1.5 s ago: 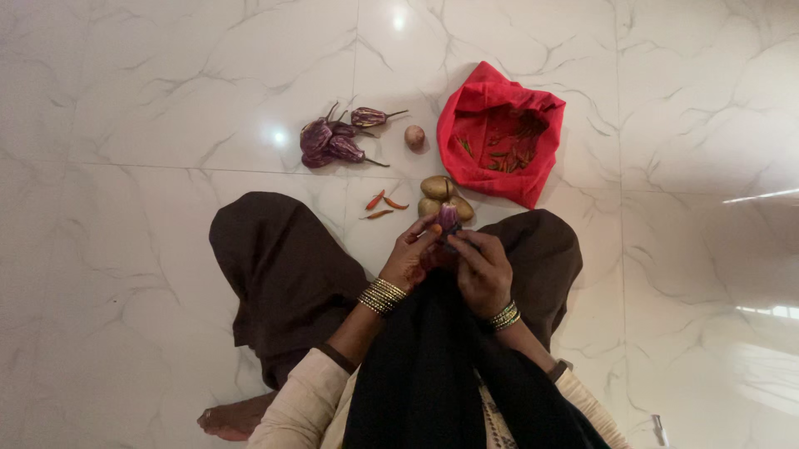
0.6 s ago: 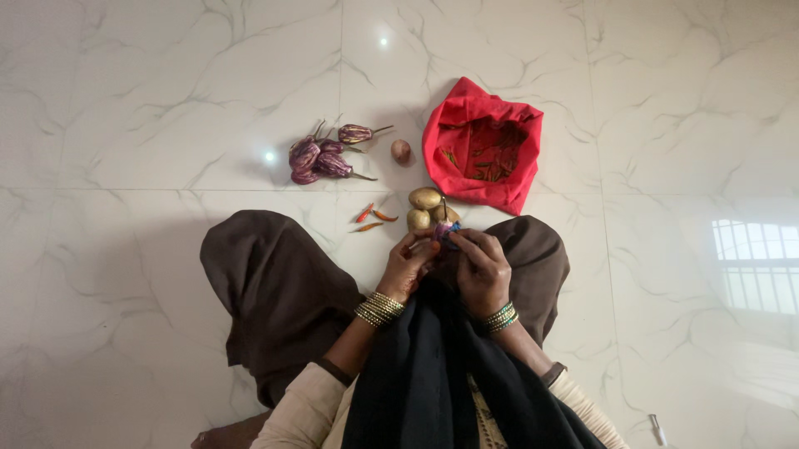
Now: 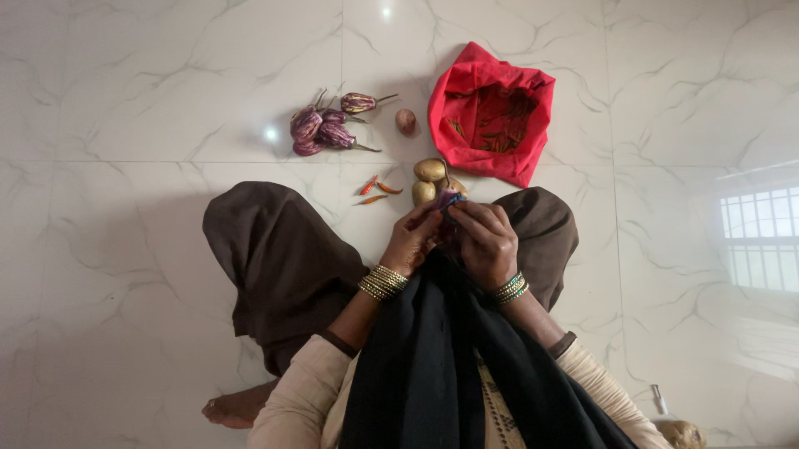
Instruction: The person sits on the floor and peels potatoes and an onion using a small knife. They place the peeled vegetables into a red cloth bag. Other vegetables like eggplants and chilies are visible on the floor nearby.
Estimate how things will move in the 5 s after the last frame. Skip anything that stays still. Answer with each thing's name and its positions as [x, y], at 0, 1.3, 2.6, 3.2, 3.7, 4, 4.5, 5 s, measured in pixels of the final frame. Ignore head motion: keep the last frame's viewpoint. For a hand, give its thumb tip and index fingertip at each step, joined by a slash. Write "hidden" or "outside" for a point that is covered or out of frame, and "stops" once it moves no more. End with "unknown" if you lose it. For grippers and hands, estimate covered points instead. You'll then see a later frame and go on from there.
small blue hand tool: [456, 200] [440, 212] [447, 212] [443, 212] [448, 211] [459, 200] [457, 201] [444, 210]
right hand: [465, 226]/[454, 208] [450, 236]/[435, 218] [457, 233]/[441, 219] [452, 233]/[438, 219] [458, 234]/[444, 219] [473, 223]/[462, 205] [468, 227]/[456, 206] [455, 230]/[441, 215]

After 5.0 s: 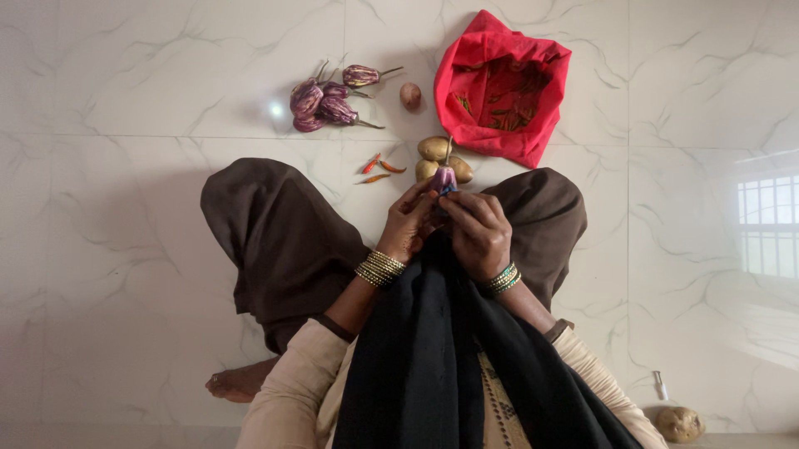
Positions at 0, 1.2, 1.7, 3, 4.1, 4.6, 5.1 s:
small purple striped eggplant: [444, 181] [442, 181] [435, 181] [404, 165] [362, 100] stops
small blue hand tool: [447, 192] [448, 189] [441, 193] [422, 177] [434, 181] stops
left hand: [431, 194]/[437, 180] [432, 191]/[439, 185] [421, 185]/[434, 181] [410, 171]/[406, 167] [238, 167]/[236, 199] [249, 154]/[247, 180] [248, 154]/[240, 183]
right hand: [458, 214]/[444, 198] [462, 210]/[446, 194] [450, 214]/[436, 199] [433, 187]/[429, 175] [439, 181]/[434, 172] stops

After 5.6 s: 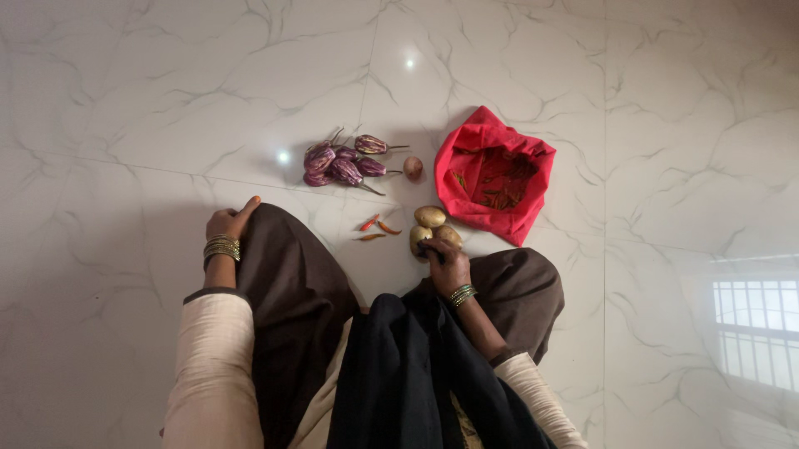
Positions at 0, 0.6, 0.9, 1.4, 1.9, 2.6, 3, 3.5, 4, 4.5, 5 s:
small blue hand tool: [424, 248] [422, 253] [428, 252] [499, 207] [503, 213] [512, 209] [516, 214] [514, 207] [439, 256] [452, 253] [459, 241]
short orange-red chili: hidden hidden hidden hidden hidden hidden hidden [407, 206] [428, 250] [441, 246] [445, 242]
left hand: [261, 202]/[242, 229] [256, 202]/[238, 221] [248, 203]/[236, 211] [462, 204]/[457, 197] [494, 183]/[488, 157] [493, 242]/[491, 217] [487, 215]/[481, 214] [413, 204]/[410, 205] [433, 253]/[436, 248] [435, 257]/[443, 247] [441, 255]/[446, 245]
right hand: [429, 251]/[425, 242] [427, 255]/[423, 245] [432, 250]/[428, 242] [499, 211]/[504, 201] [501, 208]/[504, 199] [513, 207]/[518, 196] [516, 215]/[521, 204] [513, 201]/[516, 192] [441, 256]/[441, 245] [454, 263]/[451, 249] [464, 255]/[462, 239]

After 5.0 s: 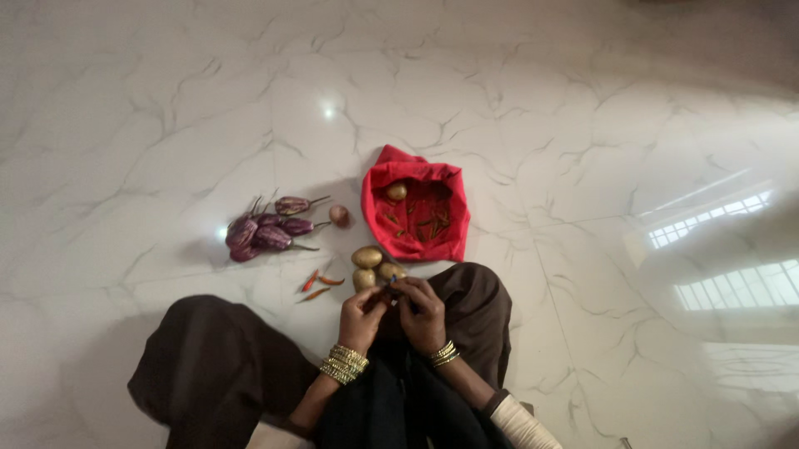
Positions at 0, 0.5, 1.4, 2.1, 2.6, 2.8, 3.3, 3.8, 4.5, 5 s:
small blue hand tool: [395, 284] [387, 286] [418, 276] [414, 277] [415, 278] [416, 278] [417, 280] [386, 299] [397, 299] [390, 307]
short orange-red chili: [382, 289] [377, 284] [348, 291] [342, 291] stops
dark green chili: hidden hidden hidden hidden hidden hidden [372, 287] [376, 294] [389, 302] [383, 292]
left hand: [385, 300]/[387, 289] [385, 297]/[386, 279] [357, 291]/[353, 289] [375, 260]/[370, 254] [438, 226]/[437, 224] [437, 223]/[437, 217] [376, 288]/[375, 287] [380, 297]/[385, 286] [393, 311]/[394, 298] [384, 295]/[382, 286]
right hand: [404, 296]/[396, 282] [400, 297]/[389, 285] [424, 282]/[418, 273] [421, 283]/[417, 272] [429, 286]/[428, 276] [426, 287]/[426, 277] [423, 288]/[421, 279] [401, 309]/[392, 299] [408, 311]/[402, 299] [398, 314]/[392, 304]

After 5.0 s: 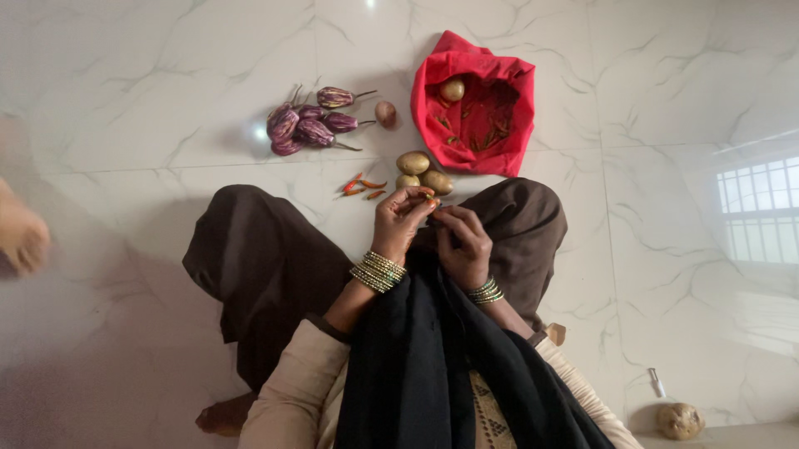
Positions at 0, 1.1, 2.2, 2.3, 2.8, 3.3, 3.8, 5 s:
small blue hand tool: [437, 216] [444, 200] [469, 195] [467, 196] [457, 199] [469, 200] hidden hidden
dark green chili: [429, 200] [430, 206] [371, 190] [369, 194] [360, 211] stops
left hand: [430, 203]/[428, 194] [432, 213]/[439, 198] [377, 188]/[380, 181] [370, 188]/[374, 183] [333, 184]/[327, 175] [481, 155]/[481, 150] [505, 131]/[505, 130] [424, 215]/[437, 201]
right hand: [444, 224]/[439, 212] [451, 214]/[445, 197] [476, 203]/[473, 193] [473, 204]/[470, 194] [462, 207]/[461, 198] [468, 206]/[469, 194] [463, 216]/[460, 201] [438, 224]/[432, 211]

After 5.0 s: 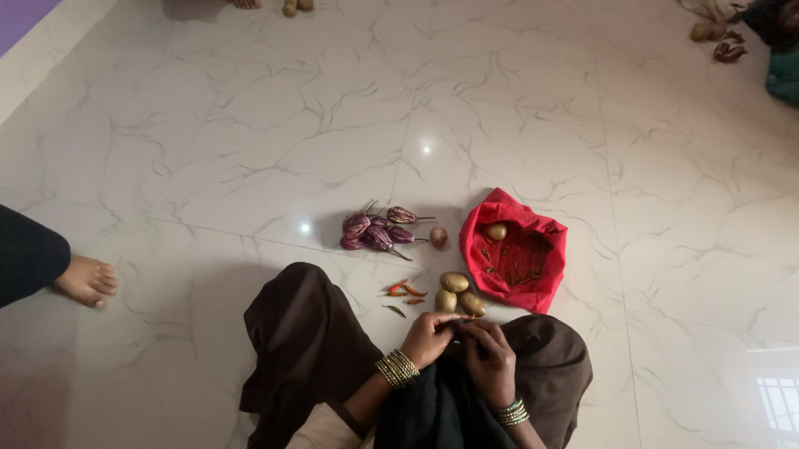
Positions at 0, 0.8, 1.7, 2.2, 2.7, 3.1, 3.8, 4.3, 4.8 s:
small blue hand tool: hidden [480, 307] [494, 313] [493, 322] [522, 292] [512, 292] [478, 307] [486, 299] [487, 302]
slender orange chili: [463, 319] [463, 310] [410, 294] [398, 296] stops
round yellow-brown potato: [496, 232] [496, 232] [496, 232] [496, 232] [496, 232] [486, 255] [464, 309] [475, 319] [472, 315]
left hand: [457, 327]/[469, 317] [463, 325]/[466, 312] [410, 299]/[411, 291] [383, 290]/[385, 280] [492, 290]/[496, 284] [507, 237]/[512, 226] [457, 306]/[468, 300] [465, 313]/[476, 304] [469, 317]/[474, 304]
right hand: [469, 335]/[467, 323] [484, 327]/[480, 312] [499, 326]/[498, 316] [495, 333]/[494, 323] [526, 297]/[530, 287] [516, 296]/[520, 287] [481, 320]/[481, 310] [492, 310]/[491, 297] [496, 316]/[494, 303]

